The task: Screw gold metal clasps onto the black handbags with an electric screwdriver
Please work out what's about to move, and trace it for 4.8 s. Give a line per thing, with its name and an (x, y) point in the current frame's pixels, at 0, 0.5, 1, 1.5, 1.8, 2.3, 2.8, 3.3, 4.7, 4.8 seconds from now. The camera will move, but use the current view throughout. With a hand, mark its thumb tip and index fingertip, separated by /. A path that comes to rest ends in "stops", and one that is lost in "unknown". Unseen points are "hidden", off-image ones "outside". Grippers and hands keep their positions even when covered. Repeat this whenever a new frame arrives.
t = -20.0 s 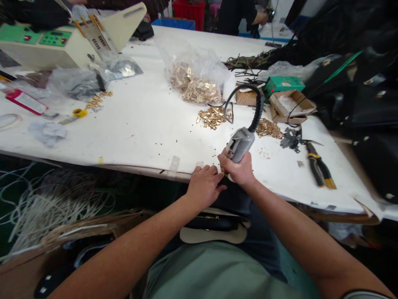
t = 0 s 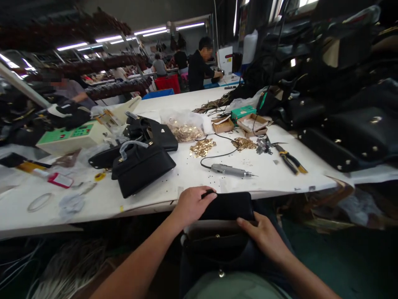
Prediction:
black handbag with wrapped handle: (220, 224) (244, 254) (245, 252) (241, 231) (234, 230) (228, 213) (226, 208) (227, 208) (242, 220) (244, 220)
left hand: (215, 193)/(216, 194) (237, 212)/(238, 213) (247, 217)/(244, 216) (232, 215)/(235, 212) (235, 205)/(229, 215) (220, 185)/(219, 194) (217, 188)/(217, 192) (218, 188)/(218, 191) (231, 191)/(233, 193) (232, 191)/(234, 191)
right hand: (239, 217)/(236, 216) (239, 217)/(232, 210) (296, 225)/(290, 222) (256, 232)/(253, 219) (260, 238)/(256, 235) (230, 170)/(230, 167) (205, 155)/(204, 154) (201, 154)/(202, 154) (230, 169)/(226, 171) (232, 171)/(228, 170)

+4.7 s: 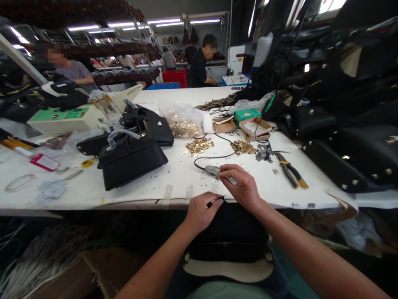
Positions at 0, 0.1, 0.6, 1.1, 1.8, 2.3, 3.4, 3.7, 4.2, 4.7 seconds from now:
gold metal clasp: (218, 174) (222, 176) (228, 193) (224, 192) (222, 194) (226, 190) (230, 195) (230, 196) (228, 198) (229, 201)
left hand: (221, 200)/(223, 202) (222, 199)/(225, 200) (223, 198)/(224, 187) (224, 199)/(220, 211) (223, 197)/(226, 197) (223, 193)/(229, 192) (227, 193)/(229, 197) (227, 194)/(230, 198) (225, 204)/(231, 198) (225, 206)/(231, 201)
right hand: (222, 176)/(219, 177) (225, 178)/(221, 177) (231, 192)/(231, 193) (225, 194)/(224, 189) (227, 195)/(221, 193) (230, 193)/(224, 192) (232, 202)/(230, 198) (232, 204)/(230, 200) (232, 205)/(230, 201) (232, 207)/(230, 203)

